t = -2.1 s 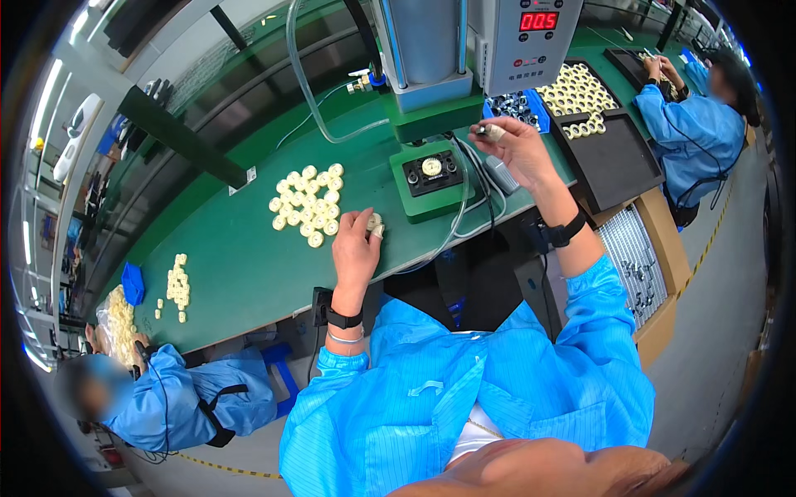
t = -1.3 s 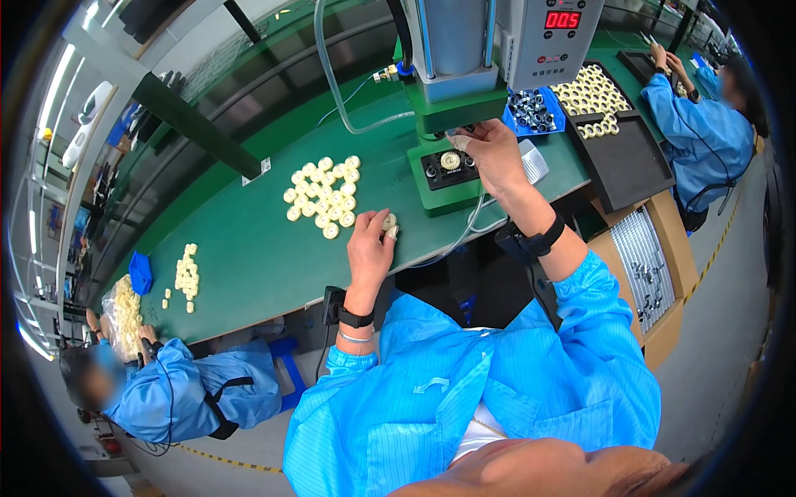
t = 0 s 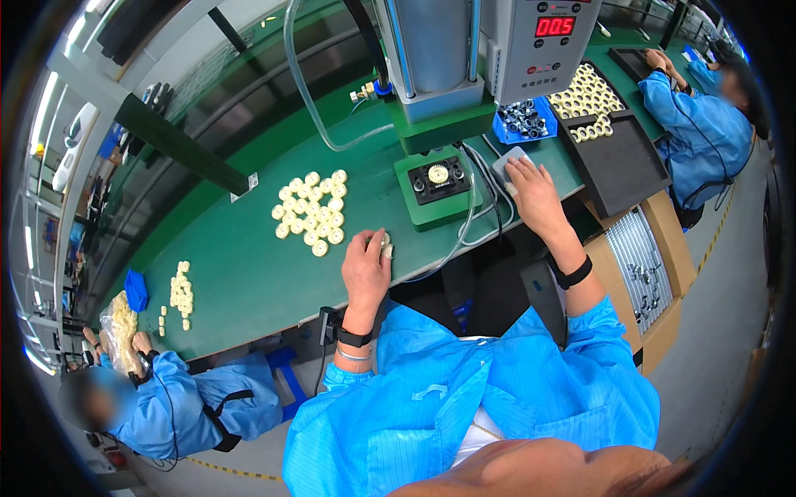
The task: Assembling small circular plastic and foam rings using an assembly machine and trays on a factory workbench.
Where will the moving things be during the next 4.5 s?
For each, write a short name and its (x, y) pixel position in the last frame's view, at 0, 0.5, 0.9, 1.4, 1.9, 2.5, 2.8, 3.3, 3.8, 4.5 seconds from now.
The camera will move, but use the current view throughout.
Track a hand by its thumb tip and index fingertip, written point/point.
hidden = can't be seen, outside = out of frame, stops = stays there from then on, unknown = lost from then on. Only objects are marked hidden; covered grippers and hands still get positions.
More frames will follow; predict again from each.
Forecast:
cream plastic ring: (438, 174) (438, 174) (434, 150) (560, 125) (605, 127) hidden hidden hidden hidden hidden
cream plastic ring: (384, 240) (385, 242) (386, 244) (393, 242) (388, 234) (466, 170) (461, 173) (436, 176) stops
small metal sleeve: hidden hidden hidden hidden hidden hidden hidden hidden (498, 138) (427, 147)
left hand: (384, 251)/(383, 231) (382, 252)/(381, 231) (382, 252)/(380, 231) (376, 252)/(376, 233) (359, 249)/(357, 228) (431, 181)/(431, 162) (432, 183)/(433, 171) (361, 226)/(355, 203) (345, 227)/(341, 217) (371, 249)/(367, 225)
right hand: (512, 187)/(511, 164) (513, 185)/(514, 157) (440, 178)/(441, 142) (557, 130)/(557, 116) (608, 134)/(603, 124) (590, 144)/(586, 121) (544, 127)/(541, 105) (512, 111)/(509, 110) (503, 143)/(494, 129) (455, 145)/(443, 142)

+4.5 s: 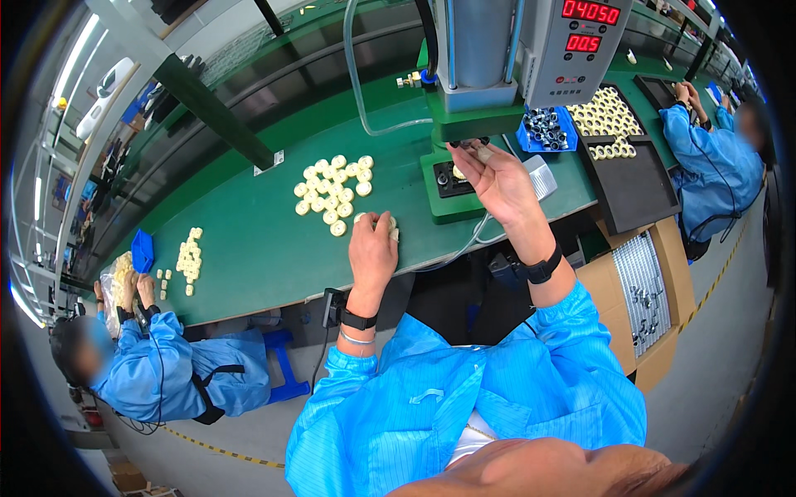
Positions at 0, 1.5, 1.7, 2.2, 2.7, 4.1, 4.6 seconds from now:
cream plastic ring: (460, 171) (460, 171) (460, 171) (460, 171) (589, 128) hidden hidden
cream plastic ring: (389, 224) (391, 231) (391, 231) (393, 231) (386, 235) (459, 173) (463, 171)
right hand: (482, 146)/(471, 141) (530, 196)/(527, 172) (538, 198)/(538, 175) (484, 170)/(492, 137) (581, 142)/(583, 124) (570, 129)/(566, 111) (534, 128)/(528, 122)

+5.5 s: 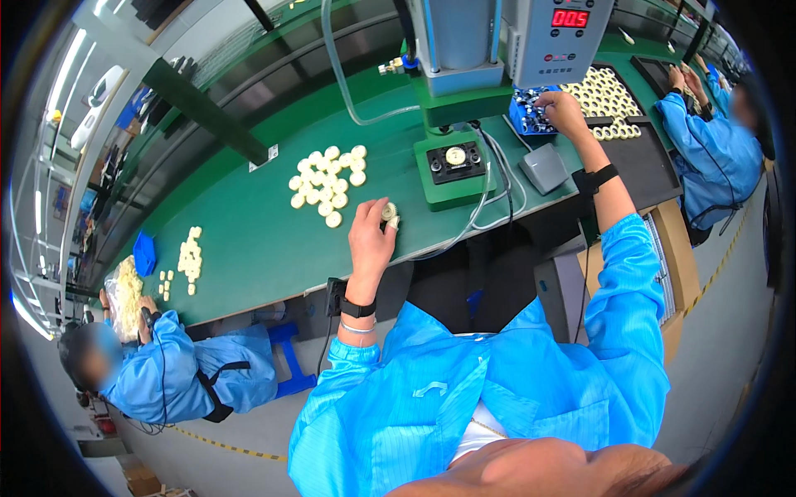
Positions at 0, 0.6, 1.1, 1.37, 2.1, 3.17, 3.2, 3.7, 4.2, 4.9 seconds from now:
cream plastic ring: (455, 155) (455, 155) (455, 155) (455, 155) (455, 155) (455, 155) (455, 155) (463, 140) (642, 134) (636, 132)
small metal sleeve: (535, 102) (517, 116) (470, 129) (455, 130) (457, 132) hidden hidden hidden hidden hidden
right hand: (549, 108)/(537, 101) (525, 122)/(515, 107) (471, 143)/(467, 124) (457, 139)/(458, 114) (467, 132)/(464, 107) (522, 167)/(528, 139) (517, 164)/(524, 135) (456, 156)/(458, 134) (643, 139)/(641, 126) (640, 136)/(639, 126)

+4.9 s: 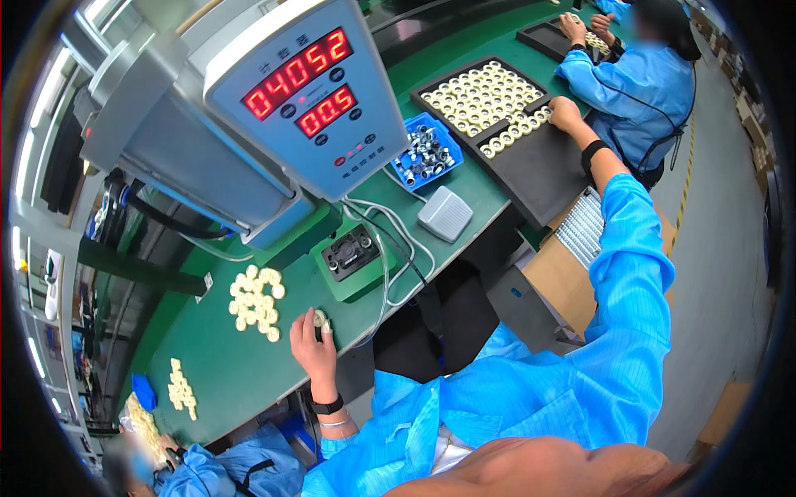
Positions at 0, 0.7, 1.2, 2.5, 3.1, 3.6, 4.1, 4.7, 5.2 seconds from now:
cream plastic ring: (318, 318) (348, 246) (345, 249) (345, 249) (345, 249) (345, 249) (345, 249) (353, 238) (360, 230)
small metal sleeve: hidden hidden hidden (347, 217) (324, 232) hidden hidden hidden hidden
left hand: (323, 329)/(311, 311) (353, 252)/(345, 232) (322, 281)/(305, 260) (316, 326)/(295, 312) (318, 326)/(298, 315) stops
right hand: (553, 113)/(549, 103) (473, 154)/(464, 133) (414, 138)/(411, 137) (358, 215)/(348, 209) (350, 236)/(335, 216) (383, 226)/(359, 203) (441, 219)/(436, 197) (399, 232)/(401, 190) (358, 242)/(357, 219)

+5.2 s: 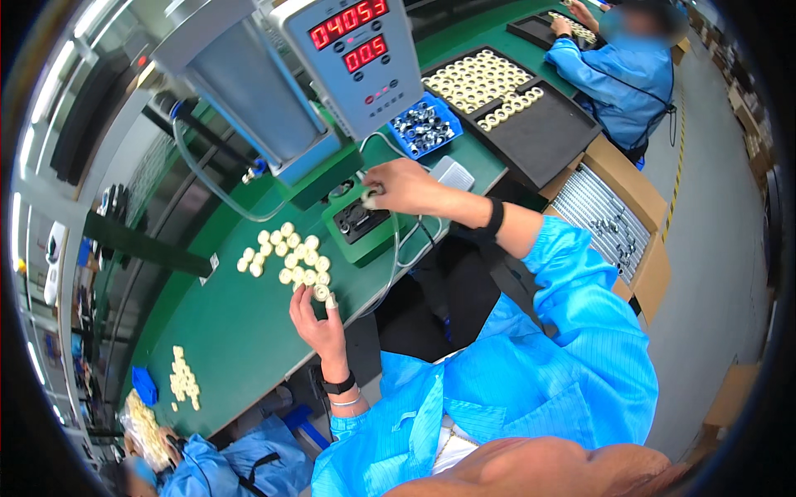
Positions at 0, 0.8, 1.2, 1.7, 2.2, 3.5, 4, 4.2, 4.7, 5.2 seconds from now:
cream plastic ring: (372, 194) (550, 95) (539, 92) hidden hidden hidden hidden hidden hidden hidden
cream plastic ring: (321, 292) (324, 272) (325, 261) (358, 210) stops
right hand: (370, 205)/(368, 185) (557, 97)/(556, 98) (553, 98)/(546, 88) (509, 121)/(504, 103) (438, 125)/(435, 126) (358, 185)/(351, 179) (364, 184)/(354, 165) (377, 191)/(362, 165) (448, 195)/(439, 170) (443, 192)/(439, 162)

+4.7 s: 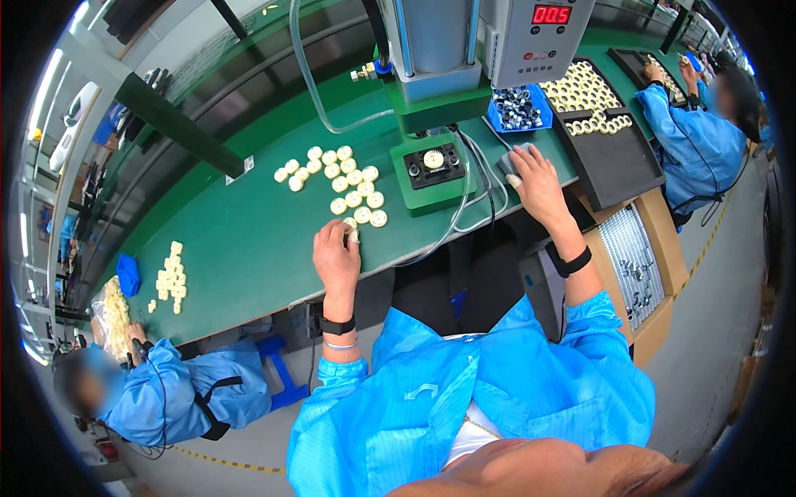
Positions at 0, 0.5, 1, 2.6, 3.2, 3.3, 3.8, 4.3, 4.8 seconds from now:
cream plastic ring: (433, 159) (433, 159) (435, 137) (578, 143) stops
cream plastic ring: (350, 225) (350, 230) (365, 213) (434, 160) stops
cream plastic ring: hidden hidden hidden hidden (346, 210) (345, 212) (353, 215) (374, 209) (388, 211)
small metal sleeve: hidden hidden hidden hidden (464, 135) (452, 129) (424, 133) hidden hidden
left hand: (349, 238)/(347, 227) (352, 239)/(343, 220) (368, 222)/(359, 201) (340, 200)/(341, 176) (344, 220)/(345, 200) (345, 221)/(343, 201) (356, 227)/(349, 203) (378, 222)/(371, 198) (392, 222)/(388, 200)
right hand: (514, 179)/(514, 152) (514, 174)/(520, 145) (432, 148)/(431, 125) (508, 115)/(502, 110) (476, 136)/(464, 127) (466, 140)/(454, 129) (448, 140)/(434, 124) (455, 147)/(443, 111) (509, 153)/(500, 117)

